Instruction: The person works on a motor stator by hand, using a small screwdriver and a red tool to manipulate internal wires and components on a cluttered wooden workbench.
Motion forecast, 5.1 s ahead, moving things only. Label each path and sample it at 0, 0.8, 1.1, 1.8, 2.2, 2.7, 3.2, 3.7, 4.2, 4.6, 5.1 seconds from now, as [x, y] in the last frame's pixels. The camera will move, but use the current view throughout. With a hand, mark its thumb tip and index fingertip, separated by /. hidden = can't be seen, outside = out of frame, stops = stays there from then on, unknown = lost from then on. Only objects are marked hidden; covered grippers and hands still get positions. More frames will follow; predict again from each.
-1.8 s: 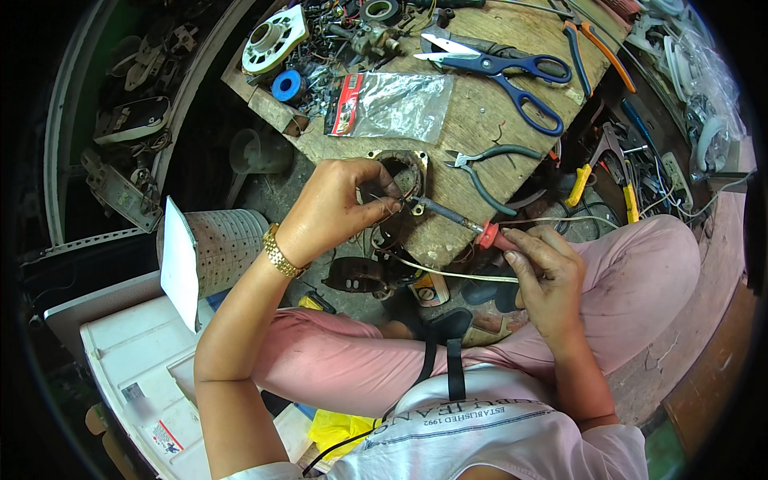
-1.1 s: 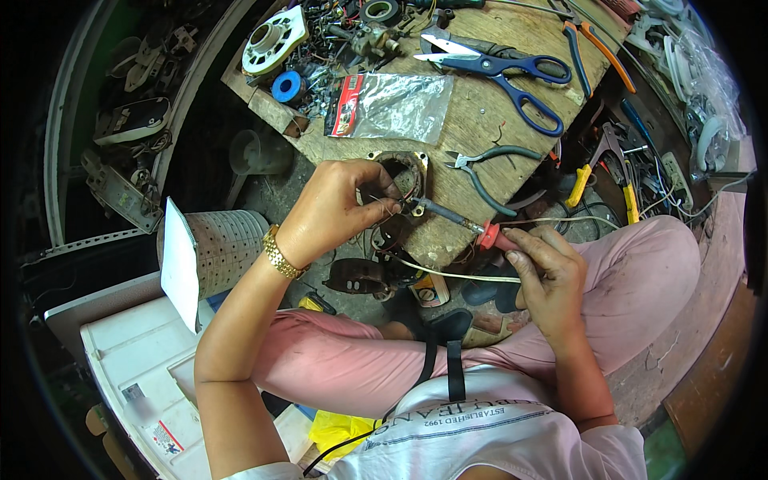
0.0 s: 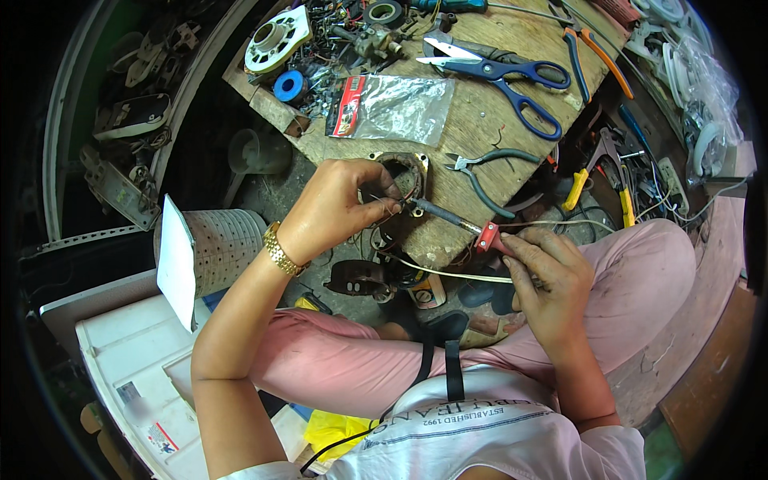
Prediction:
red-handled soldering iron: [485, 236] [713, 128] [554, 176] [498, 214] stops
right hand: [512, 261]/[509, 240] [704, 171]/[681, 129] [571, 197]/[582, 165] [519, 224]/[518, 205] [520, 222]/[520, 203] [520, 221]/[519, 202] [517, 222]/[519, 203] [517, 224]/[516, 202] stops

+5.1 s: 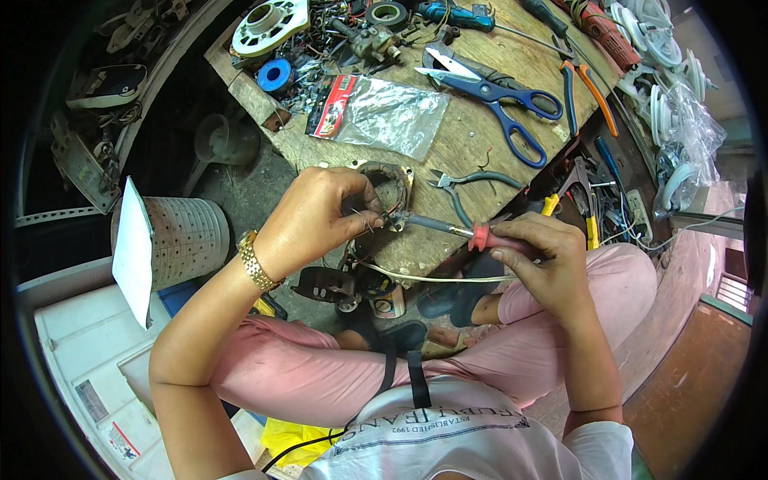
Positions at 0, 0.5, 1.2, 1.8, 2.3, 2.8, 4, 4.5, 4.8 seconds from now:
red-handled soldering iron: [478, 236] [476, 238] [475, 237] [473, 242] [474, 241] [472, 243] [540, 196] [148, 194] [178, 181]
left hand: [371, 223]/[360, 207] [371, 223]/[363, 207] [369, 221]/[362, 207] [370, 221]/[362, 208] [369, 222]/[361, 208] [370, 221]/[362, 209] [295, 219]/[309, 192] [167, 263]/[194, 200] [203, 205]/[205, 187]
right hand: [495, 251]/[497, 230] [494, 253]/[496, 233] [492, 252]/[495, 233] [491, 258]/[494, 238] [491, 257]/[494, 238] [489, 260]/[494, 239] [550, 231]/[539, 201] [167, 228]/[185, 186] [176, 218]/[182, 196]

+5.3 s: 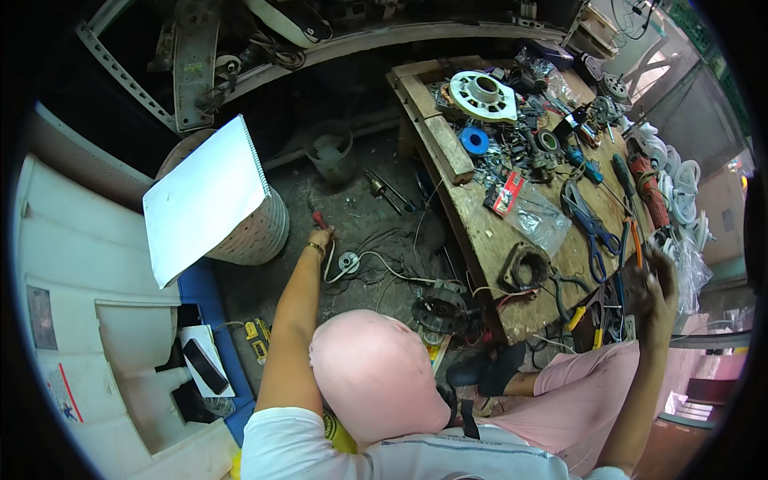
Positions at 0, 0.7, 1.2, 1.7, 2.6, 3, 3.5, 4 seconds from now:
red-handled soldering iron: [318, 217] [292, 202] [296, 198] [293, 190] [379, 160] [380, 163] hidden hidden
left hand: [336, 226]/[334, 227] [310, 206]/[296, 212] [319, 197]/[303, 200] [318, 195]/[308, 197] [375, 179]/[374, 175] [382, 182]/[371, 172] [420, 177]/[420, 164] [503, 298]/[515, 270]
right hand: [651, 275]/[656, 249] [630, 278]/[634, 260] [616, 279]/[620, 266] [610, 281]/[611, 270] [618, 290]/[620, 279] [618, 288]/[619, 278] [606, 302]/[605, 298] [585, 300]/[585, 290]

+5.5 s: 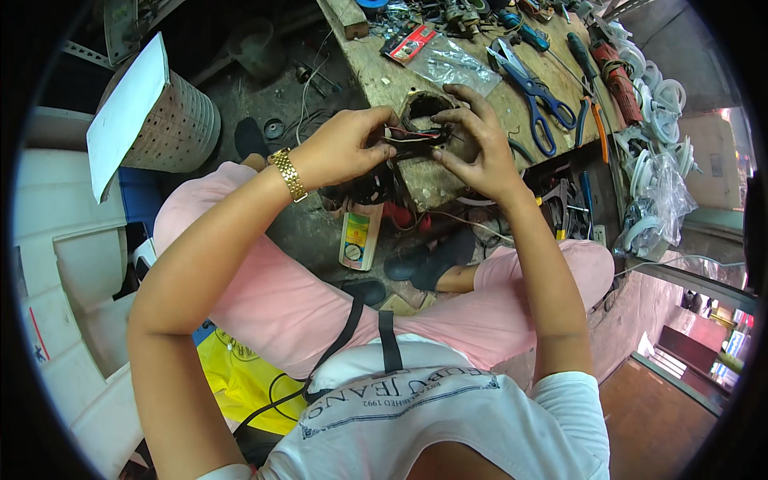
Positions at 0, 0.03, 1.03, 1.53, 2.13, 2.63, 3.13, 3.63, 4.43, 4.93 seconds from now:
motor stator with wires: [425, 122] [426, 122] [423, 117] [421, 113] [424, 112] [426, 109] [428, 108] [434, 110] [426, 116] [426, 114]
left hand: [387, 153]/[391, 136] [387, 153]/[390, 135] [384, 152]/[374, 128] [376, 150]/[385, 131] [411, 141]/[396, 148] [389, 132]/[407, 116] [394, 127]/[409, 113] [405, 123]/[415, 111] [410, 134]/[415, 118] [408, 138]/[412, 121]
right hand: [436, 153]/[438, 120] [435, 152]/[437, 120] [425, 148]/[430, 119] [427, 140]/[426, 128] [426, 138]/[433, 130] [426, 133]/[431, 124] [424, 132]/[429, 121] [418, 135]/[425, 112] [466, 63]/[461, 54] [448, 58]/[438, 54]

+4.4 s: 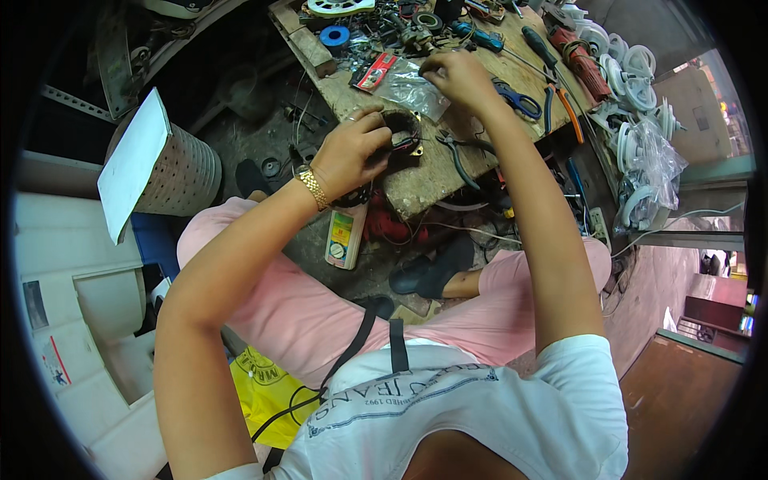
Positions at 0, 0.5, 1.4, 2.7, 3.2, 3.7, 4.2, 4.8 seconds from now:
left hand: [385, 153]/[386, 138] [384, 157]/[384, 141] [370, 136]/[361, 126] [382, 145]/[372, 132] [388, 156]/[382, 140] [389, 157]/[385, 140] [377, 159]/[378, 141] [377, 154]/[382, 140]
right hand: [427, 80]/[422, 72] [412, 78]/[403, 76] [413, 83]/[407, 78] [418, 79]/[416, 72] [416, 76]/[416, 60] [418, 84]/[414, 78] [412, 67]/[413, 56] [404, 182]/[424, 167]

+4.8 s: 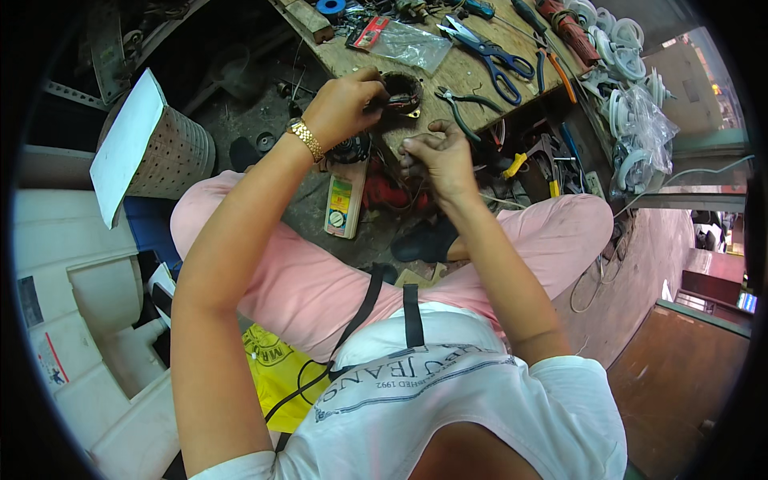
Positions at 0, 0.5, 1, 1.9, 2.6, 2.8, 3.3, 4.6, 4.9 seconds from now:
left hand: [376, 112]/[381, 98] [375, 111]/[381, 97] [376, 106]/[382, 91] [379, 86]/[385, 76] [388, 87]/[384, 78] [387, 96]/[390, 83] [384, 105]/[386, 96] stops
right hand: [405, 135]/[423, 122] [381, 115]/[410, 114] [385, 114]/[416, 110] [384, 126]/[414, 117] [384, 137]/[383, 125] [381, 135]/[379, 125] [385, 111]/[386, 111] [391, 106]/[393, 110] [394, 106]/[400, 107]

